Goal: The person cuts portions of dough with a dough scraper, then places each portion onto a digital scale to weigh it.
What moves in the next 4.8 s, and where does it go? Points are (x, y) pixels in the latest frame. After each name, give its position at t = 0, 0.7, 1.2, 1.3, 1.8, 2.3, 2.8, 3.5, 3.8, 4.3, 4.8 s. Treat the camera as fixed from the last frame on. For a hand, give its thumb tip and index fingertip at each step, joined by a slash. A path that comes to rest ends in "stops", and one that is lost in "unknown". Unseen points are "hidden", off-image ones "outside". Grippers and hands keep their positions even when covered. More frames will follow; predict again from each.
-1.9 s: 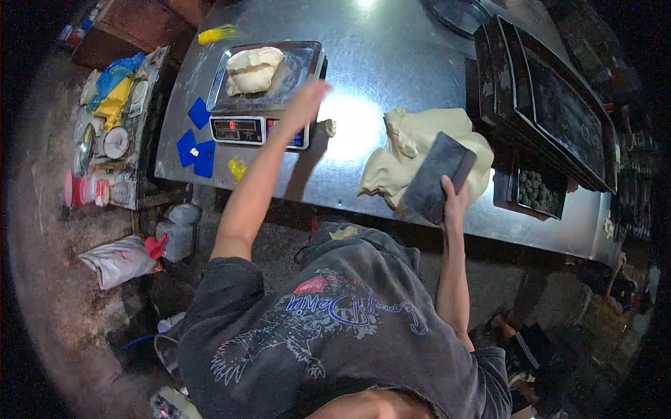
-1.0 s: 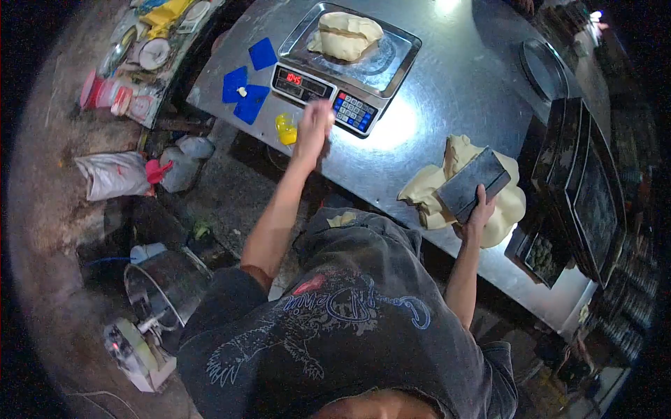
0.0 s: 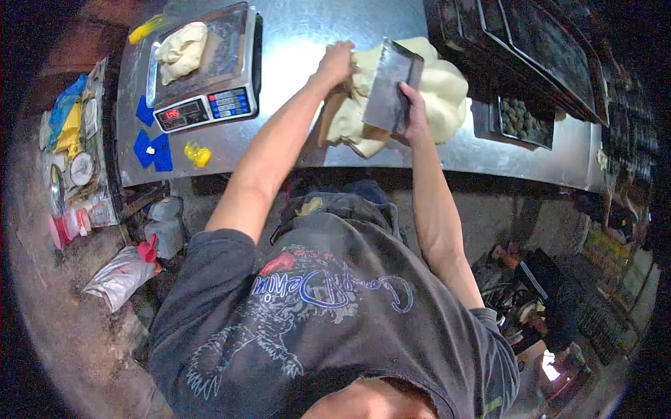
metal dough scraper: (393, 87) (388, 85) (388, 85) (389, 84) (387, 86) (385, 87) (382, 85) (319, 116) (319, 121) (388, 95) (385, 96)
left hand: (358, 67)/(351, 48) (318, 107)/(306, 101) (182, 50)/(166, 37) (192, 51)/(178, 35) (288, 144)/(293, 133) (348, 120)/(332, 101) (335, 141)/(323, 130) (239, 85)/(240, 74) (188, 55)/(187, 46) (248, 79)/(253, 70) (335, 130)/(324, 109)
right hand: (403, 85)/(393, 84) (398, 84)/(394, 78) (395, 80)/(391, 78) (398, 80)/(395, 78) (396, 82)/(393, 80) (395, 83)/(392, 75) (390, 83)/(392, 74) (317, 114)/(331, 103) (319, 114)/(325, 105) (394, 93)/(400, 86) (392, 92)/(396, 85)

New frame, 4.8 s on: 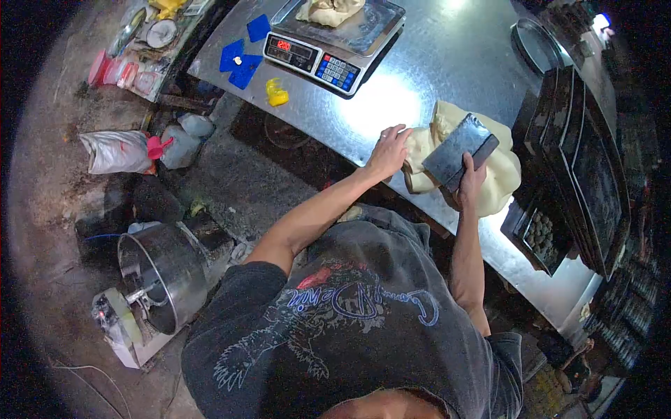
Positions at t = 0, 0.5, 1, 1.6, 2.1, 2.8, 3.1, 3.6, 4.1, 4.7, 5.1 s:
metal dough scraper: (459, 152) (460, 154) (472, 188) (455, 150) (390, 124) (462, 147) (465, 153) (465, 154) (466, 153) (465, 155) (416, 153)
small dough scrap: hidden hidden hidden (367, 125) (376, 125) (387, 121) hidden hidden hidden hidden hidden
left hand: (407, 151)/(410, 129) (406, 142)/(405, 135) (446, 138)/(449, 125) (367, 120)/(363, 119) (379, 123)/(376, 122) outside (389, 130)/(395, 125) (350, 43)/(349, 43) (340, 0)/outside (406, 146)/(405, 131) (400, 146)/(398, 140)
right hand: (468, 152)/(471, 149) (468, 149)/(472, 148) (478, 190)/(485, 191) (460, 148)/(467, 147) (387, 131)/(402, 124) (468, 145)/(475, 147) (473, 153)/(480, 153) (474, 153)/(482, 151) (475, 153)/(480, 153) (474, 156)/(478, 155) (416, 157)/(432, 152)

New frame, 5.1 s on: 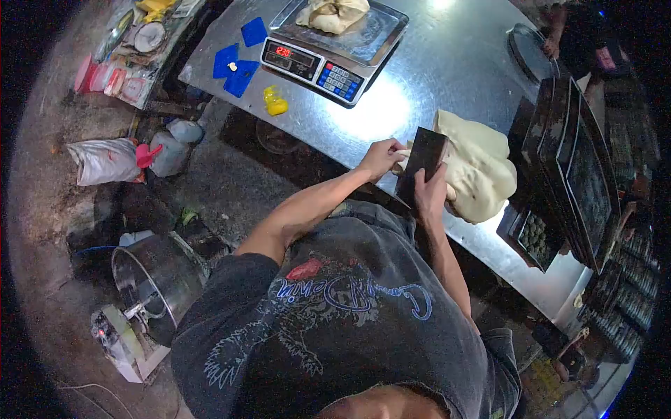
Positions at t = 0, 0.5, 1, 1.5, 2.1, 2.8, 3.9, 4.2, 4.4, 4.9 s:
metal dough scraper: (421, 166) (410, 148) (409, 152) (409, 153) (409, 151) (459, 164) outside outside (322, 2) (485, 182)
small dough lump: hidden hidden hidden hidden hidden hidden hidden (301, 10) (279, 26) (392, 87)
left hand: (404, 158)/(402, 151) (392, 99)/(389, 97) (360, 15)/(368, 6) (341, 167)/(344, 161) (342, 143)/(345, 135) (396, 141)/(399, 137) (308, 9)/(307, 6) (299, 6)/(304, 7) (270, 23)/(281, 21) (392, 87)/(403, 87)
right hand: (421, 170)/(436, 165) (408, 145)/(426, 144) (415, 145)/(425, 141) (413, 146)/(421, 140) (417, 144)/(424, 139) (466, 161)/(472, 158) outside (310, 1)/outside outside (489, 178)/(503, 177)

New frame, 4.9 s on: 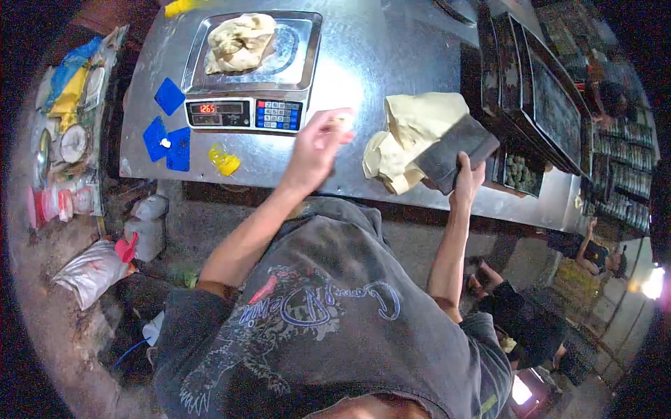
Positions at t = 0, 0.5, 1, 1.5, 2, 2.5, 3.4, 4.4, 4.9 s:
metal dough scraper: (457, 153) (461, 145) (461, 129) (457, 132) stops
medium dough portion: (240, 43) (240, 43) (240, 43) (237, 41) (304, 17) (357, 176) (343, 148) (390, 200) (384, 218)
left hand: (343, 124)/(353, 115) (398, 185)/(406, 158) (280, 137)/(281, 127) (237, 94)/(231, 80) (249, 73)/(238, 64) (335, 146)/(361, 135) (303, 149)/(335, 137) (378, 202)/(383, 195) (407, 231)/(399, 209)
right hand: (462, 154)/(474, 145) (473, 152)/(481, 145) (421, 103)/(429, 89) (228, 70)/(210, 54) outside (375, 137)/(367, 151) (348, 161)/(363, 155) (429, 195)/(414, 186) (406, 194)/(384, 187)

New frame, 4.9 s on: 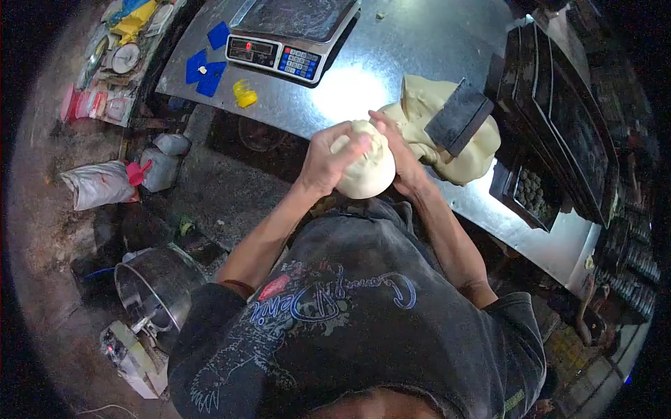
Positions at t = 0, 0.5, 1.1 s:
medium dough portion: (364, 162) (332, 151) (349, 173)
left hand: (365, 139)/(370, 132) (326, 106)/(335, 120) (360, 131)/(379, 129)
right hand: (382, 121)/(367, 122) (344, 112)/(340, 125) (359, 143)/(352, 148)

